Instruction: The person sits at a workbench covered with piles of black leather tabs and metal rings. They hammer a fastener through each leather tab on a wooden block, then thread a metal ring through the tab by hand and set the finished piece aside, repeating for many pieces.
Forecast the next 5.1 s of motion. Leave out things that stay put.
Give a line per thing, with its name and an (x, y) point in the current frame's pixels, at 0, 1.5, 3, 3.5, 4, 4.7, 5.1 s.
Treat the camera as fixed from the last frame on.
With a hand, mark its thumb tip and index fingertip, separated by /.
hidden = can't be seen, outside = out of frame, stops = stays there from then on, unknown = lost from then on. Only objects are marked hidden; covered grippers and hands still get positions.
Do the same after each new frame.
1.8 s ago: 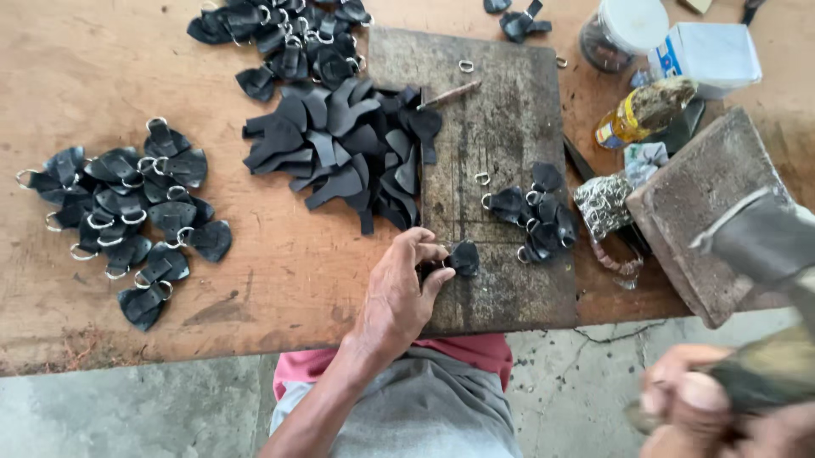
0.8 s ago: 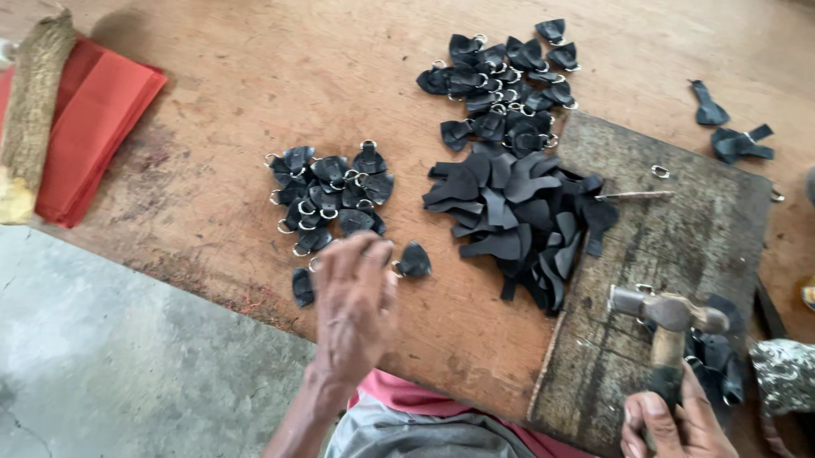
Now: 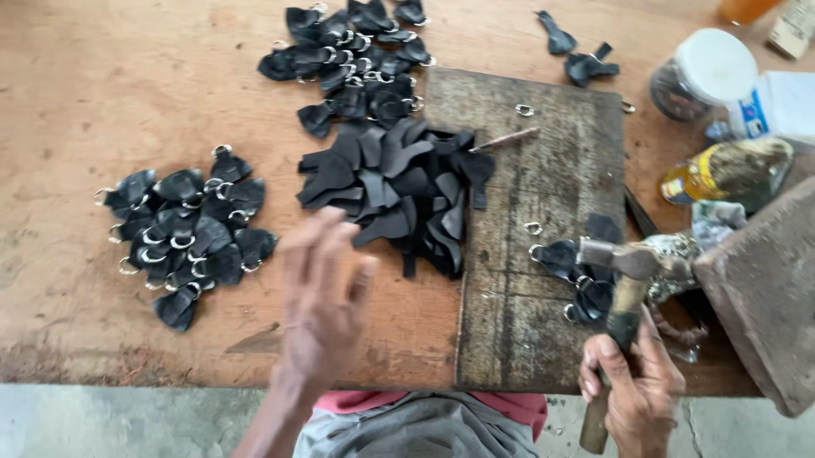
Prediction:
ball-peen hammer: (625, 309) (702, 383) (592, 332) (505, 286) (621, 278) (646, 284) (643, 284)
black leather tab with ring: (555, 257) (511, 314) (509, 310) (285, 261) (267, 267) (244, 274) (244, 274)
left hand: (371, 263)/(350, 225) (492, 324)/(483, 271) (497, 324)/(483, 279) (297, 280)/(286, 241) (320, 250)/(280, 201) (593, 212)/(602, 205) (518, 257)/(536, 249)
right hand: (602, 344)/(628, 293) (663, 424)/(692, 358) (594, 384)/(624, 328) (505, 327)/(516, 278) (592, 310)/(616, 259) (618, 313)/(642, 270) (613, 312)/(641, 265)

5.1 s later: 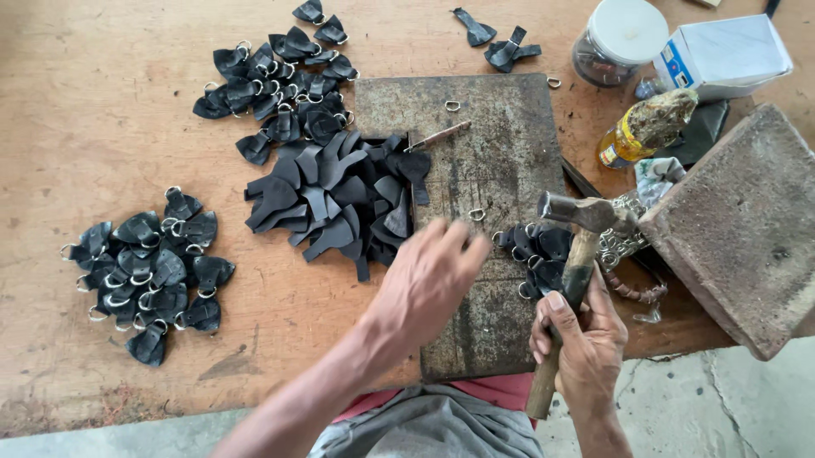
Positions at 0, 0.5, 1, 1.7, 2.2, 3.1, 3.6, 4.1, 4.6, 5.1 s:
ball-peen hammer: (579, 265) (559, 276) (584, 337) (675, 384) (657, 369) (398, 294) (582, 280) (616, 289) (606, 289) (607, 291)
black leather tab with ring: hidden (449, 302) (456, 309) (452, 300) (452, 305) (223, 290) (215, 301) stops
left hand: (457, 257)/(470, 246) (433, 311)/(440, 271) (443, 324)/(426, 275) (448, 321)/(423, 282) (444, 319)/(419, 278) (268, 290)/(251, 256) (420, 290)/(432, 248) (557, 263)/(563, 216) (531, 299)/(538, 263) (573, 280)/(586, 254)
right hand: (553, 297)/(578, 246) (550, 313)/(559, 262) (596, 402)/(614, 338) (604, 415)/(644, 346) (584, 404)/(630, 339) (406, 335)/(403, 284) (556, 307)/(576, 261) (586, 320)/(610, 275) (578, 321)/(602, 276) (581, 322)/(605, 283)

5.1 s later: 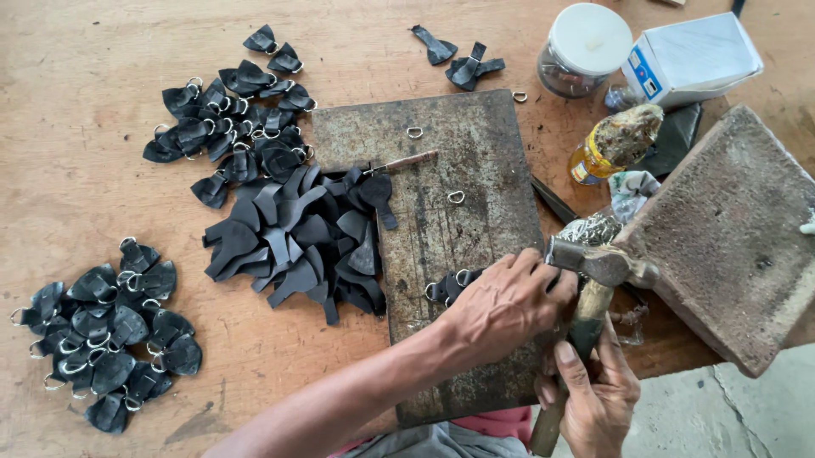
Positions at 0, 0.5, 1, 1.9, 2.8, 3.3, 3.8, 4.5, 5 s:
ball-peen hammer: (590, 312) (603, 315) (587, 307) (515, 343) (637, 435) outside outside (436, 349) (424, 342)
black leather tab with ring: hidden hidden (417, 331) (414, 363) (414, 355) (410, 349) (411, 351) (317, 355) (176, 331)
left hand: (554, 303)/(566, 275) (571, 290)/(570, 289) (429, 324)/(429, 307) (398, 364)/(407, 340) (414, 367)/(380, 332) (414, 363)/(378, 333) (410, 361)/(373, 327) (327, 370)/(293, 337) (207, 356)/(205, 326)
right hand: (564, 347)/(587, 302) (575, 347)/(597, 302) (563, 344)/(581, 293) (522, 395)/(520, 333) outside/(605, 397) outside/(782, 419) outside/(798, 419) (433, 392)/(444, 329) (423, 378)/(431, 321)

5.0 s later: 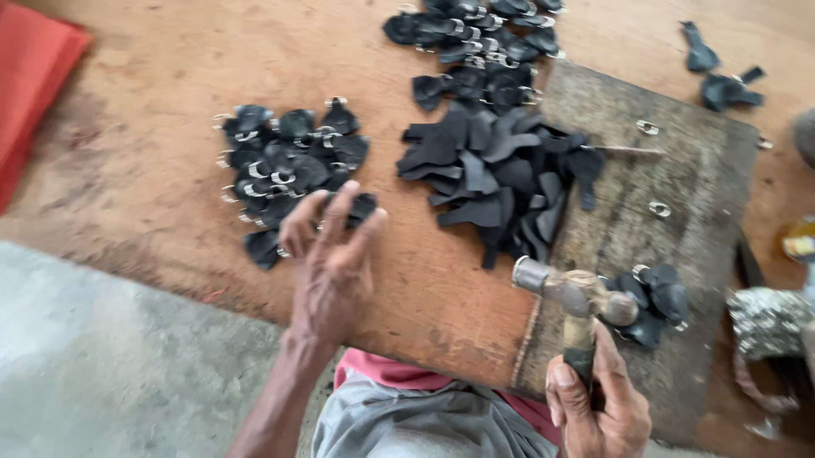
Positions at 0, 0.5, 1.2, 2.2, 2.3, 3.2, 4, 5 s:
ball-peen hammer: (579, 333) (714, 372) (700, 364) outside (626, 379) outside (559, 317) (698, 360)
black leather tab with ring: hidden hidden (606, 324) (584, 350) (581, 354) (581, 345) (404, 258) (327, 240)
left hand: (365, 244)/(382, 217) (575, 308)/(606, 290) (547, 321)/(581, 300) (545, 352)/(559, 294) (544, 352)/(556, 296) (549, 347)/(548, 292) (397, 269)/(406, 246) (584, 296)/(629, 279)
right hand: (562, 366)/(597, 317) (669, 387)/(732, 346) (660, 386)/(714, 343) outside (623, 435)/(656, 377) outside (554, 358)/(570, 307) (658, 381)/(698, 337)

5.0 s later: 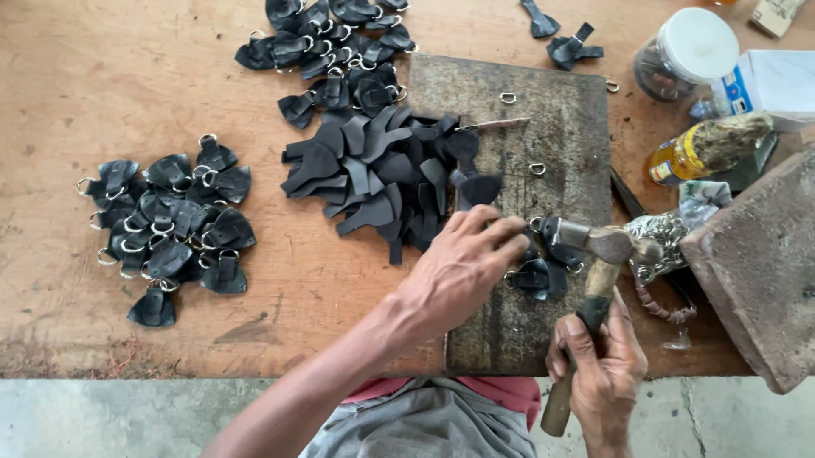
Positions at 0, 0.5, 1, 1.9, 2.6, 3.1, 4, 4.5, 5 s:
ball-peen hammer: (597, 293) (589, 290) (590, 288) (591, 284) (578, 339) (582, 326) (536, 332) (604, 347) (646, 359)
black leather tab with ring: (520, 242) (520, 242) (523, 245) (485, 285) (481, 304) (486, 297) stops
left hand: (492, 264)/(524, 237) (495, 259)/(502, 211) (502, 254)/(515, 242) (468, 305)/(472, 294) (466, 317)/(449, 265) (472, 317)/(448, 271) stops
right hand: (569, 321)/(595, 273) (563, 319)/(592, 272) (564, 318)/(592, 272) (567, 319)/(591, 268) (584, 395)/(603, 335) (596, 382)/(623, 325) (553, 391)/(559, 328) (586, 385)/(611, 326) (584, 389)/(612, 333)

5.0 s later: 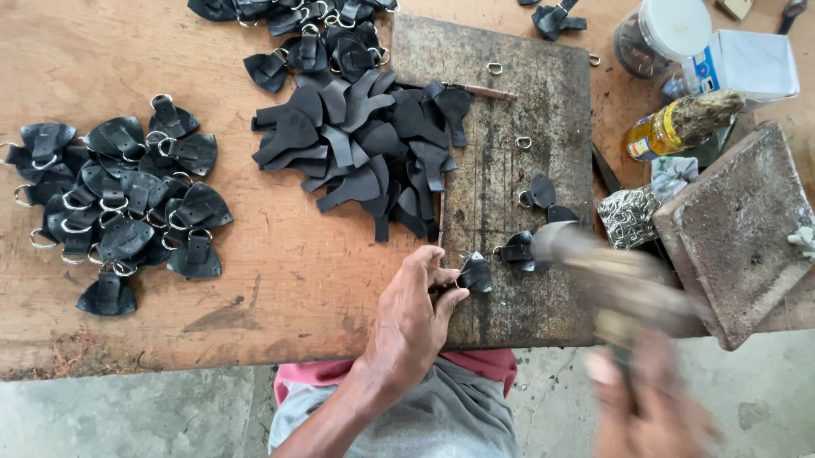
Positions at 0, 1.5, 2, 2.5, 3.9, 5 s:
ball-peen hammer: (620, 324) (592, 254) (595, 264) (583, 275) (709, 330) (714, 352)
black leather tab with ring: (474, 274) (238, 247) stops
black leather tab with ring: (540, 191) (540, 191) (540, 191) (524, 179) (487, 264) (486, 264)
right hand: (563, 356)/(589, 302) (571, 286)/(588, 239) (572, 293)/(594, 247) (564, 313)/(582, 260) (656, 358)/(721, 303) (645, 360)/(685, 327)

